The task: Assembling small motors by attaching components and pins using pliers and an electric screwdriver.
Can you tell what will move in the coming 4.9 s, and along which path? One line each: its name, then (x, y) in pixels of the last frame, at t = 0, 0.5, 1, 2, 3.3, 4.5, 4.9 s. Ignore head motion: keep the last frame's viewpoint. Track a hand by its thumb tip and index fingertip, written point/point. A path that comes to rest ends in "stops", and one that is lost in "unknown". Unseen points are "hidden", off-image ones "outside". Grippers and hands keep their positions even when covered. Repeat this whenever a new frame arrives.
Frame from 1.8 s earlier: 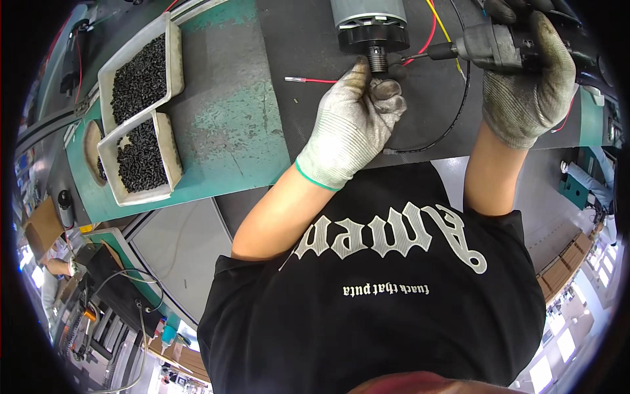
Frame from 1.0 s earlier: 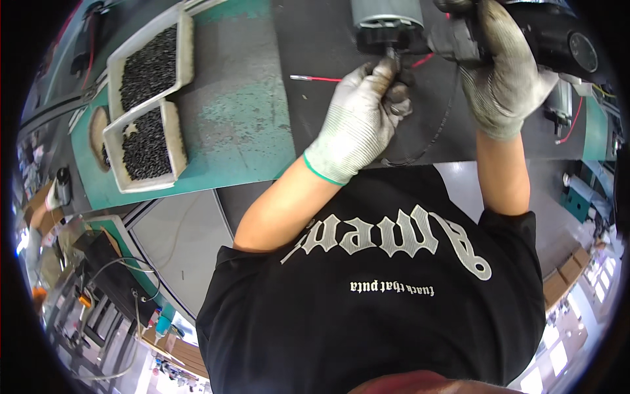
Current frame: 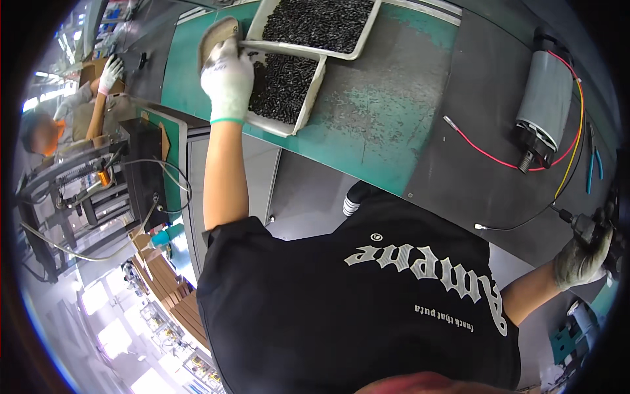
grey and black power screwdriver: (594, 229) (594, 238) (597, 278) (599, 221) hidden hidden hidden
grey cylindrical motor with wires: (544, 98) (544, 98) (544, 98) (543, 125) (552, 123) (551, 108) (551, 108)
left hand: (243, 52)/(233, 39) (243, 56)/(232, 35) (535, 181)/(549, 198) (514, 157)/(527, 173) (531, 173)/(526, 183) (222, 43)/(218, 40) (226, 35)/(222, 30)

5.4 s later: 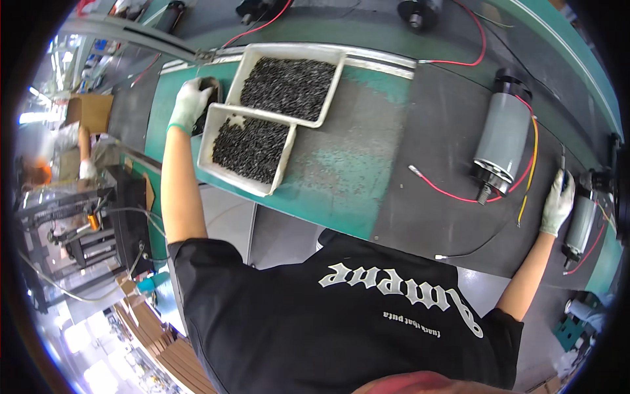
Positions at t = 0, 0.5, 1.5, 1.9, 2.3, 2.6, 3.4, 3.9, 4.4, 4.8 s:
blue-handled pliers: (564, 169) (564, 176) (591, 293) (580, 280) (575, 241) (580, 134) (582, 281) (592, 213) (551, 198) (551, 198)
grey cylindrical motor with wires: (503, 133) (503, 133) (503, 133) (503, 133) (503, 133) (503, 129) (528, 217) (504, 220) (557, 154) (583, 100)
small black retaining ring: hidden hidden (534, 165) (528, 178) (524, 159) (531, 182) (540, 226) hidden hidden hidden
left hand: (211, 90)/(211, 82) (200, 84)/(202, 82) (522, 147)/(532, 143) (521, 161)/(523, 157) (514, 141)/(512, 145) (530, 70)/(511, 59) (518, 285)/(577, 209) (508, 284)/(545, 236) (537, 245)/(577, 199) (393, 268)/(408, 243)
right hand: (560, 174)/(567, 171) (559, 173)/(564, 169) (560, 226)/(591, 174) (558, 230)/(578, 174) (552, 212)/(570, 157) (565, 128)/(561, 126) (574, 283)/(588, 230) (579, 214)/(593, 181) (508, 177)/(526, 159) (573, 60)/(576, 55)

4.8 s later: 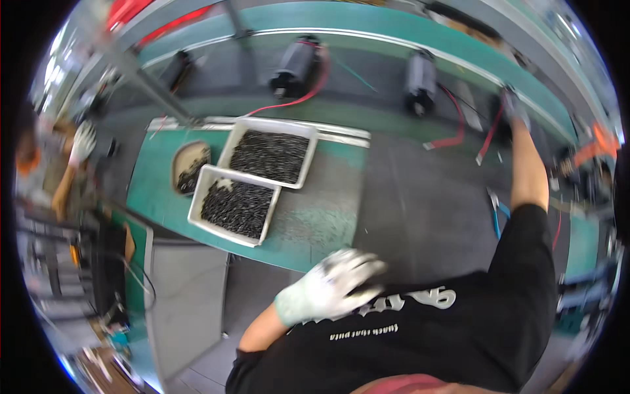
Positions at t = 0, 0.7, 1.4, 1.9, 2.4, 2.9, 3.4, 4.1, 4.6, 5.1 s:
grey and black power screwdriver: (569, 163) (569, 163) (569, 163) (539, 151) (551, 193) (517, 239) (508, 222) (499, 215) (483, 204) (519, 193)
grey cylindrical motor with wires: (504, 114) (525, 130) stops
grey cylindrical motor with wires: (420, 82) (390, 86) (428, 170) (428, 170) (428, 170) (428, 170) (425, 193) (425, 196) (422, 194) (424, 186)
left hand: (370, 291)/(377, 268) (282, 244)/(282, 229) (258, 141)/(251, 133) (246, 139)/(239, 124) (412, 205)/(432, 191) (430, 242)/(433, 253) (406, 215)/(416, 226) (418, 225)/(421, 224) (423, 223)/(422, 223) (408, 233)/(407, 231)
right hand: (494, 83)/(497, 77) (397, 104)/(396, 75) (552, 188)/(567, 190) (525, 162)/(524, 148) (577, 213)/(580, 186) (521, 225)/(521, 200) (511, 211)/(514, 180) (490, 201)/(497, 179) (469, 192)/(477, 168) (514, 186)/(521, 173)

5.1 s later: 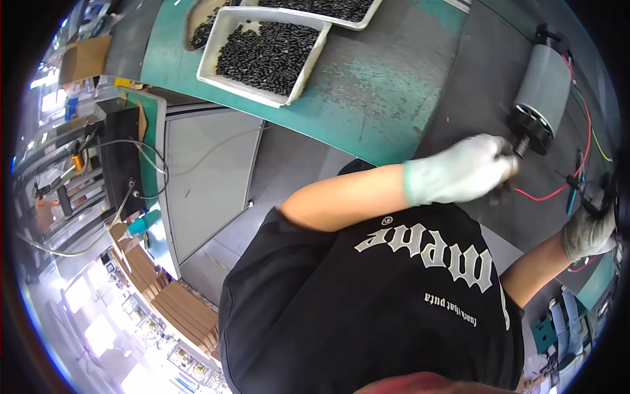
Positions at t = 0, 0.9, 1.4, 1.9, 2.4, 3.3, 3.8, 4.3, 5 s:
grey and black power screwdriver: (602, 202) (600, 247) (604, 256) (606, 249) (591, 232) (600, 204) (591, 190) hidden (616, 186)
grey cylindrical motor with wires: (542, 91) (542, 91) (542, 91) (542, 91) (542, 91) (537, 115) (536, 115) (536, 94) (542, 90)
left hand: (506, 154)/(504, 150) (457, 102)/(452, 107) (546, 161)/(542, 189) (552, 161)/(540, 178) (524, 173)/(504, 197) (514, 138)/(521, 152) (517, 140)/(520, 156) (518, 154)/(510, 155) (210, 22)/(205, 26)

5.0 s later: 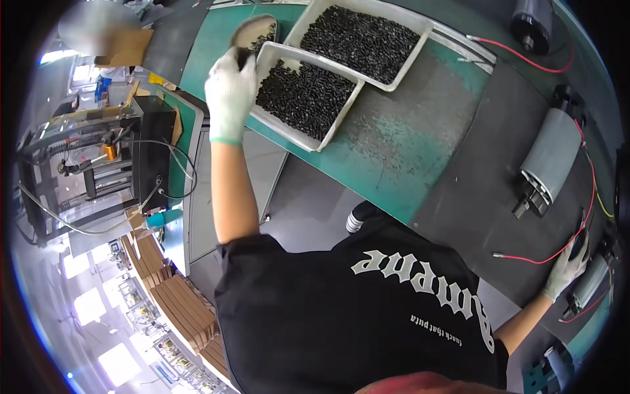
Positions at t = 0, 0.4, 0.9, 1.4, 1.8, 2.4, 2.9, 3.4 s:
blue-handled pliers: (580, 232) (569, 250) (583, 261) (584, 247) (596, 282) (601, 293) (603, 281) (603, 276)
small black retaining ring: hidden hidden hidden hidden hidden (591, 211) (590, 203) (587, 198)
left hand: (251, 55)/(245, 56) (258, 33)/(255, 25) (239, 35)/(239, 35) (239, 33)/(238, 26) (567, 144)/(578, 113) (598, 177)/(611, 142) (591, 175)/(603, 146) (590, 171)/(599, 141)
right hand: (573, 240)/(588, 233) (559, 262)/(574, 254) (574, 271)/(585, 261) (574, 261)/(585, 247) (578, 268)/(610, 244) unknown

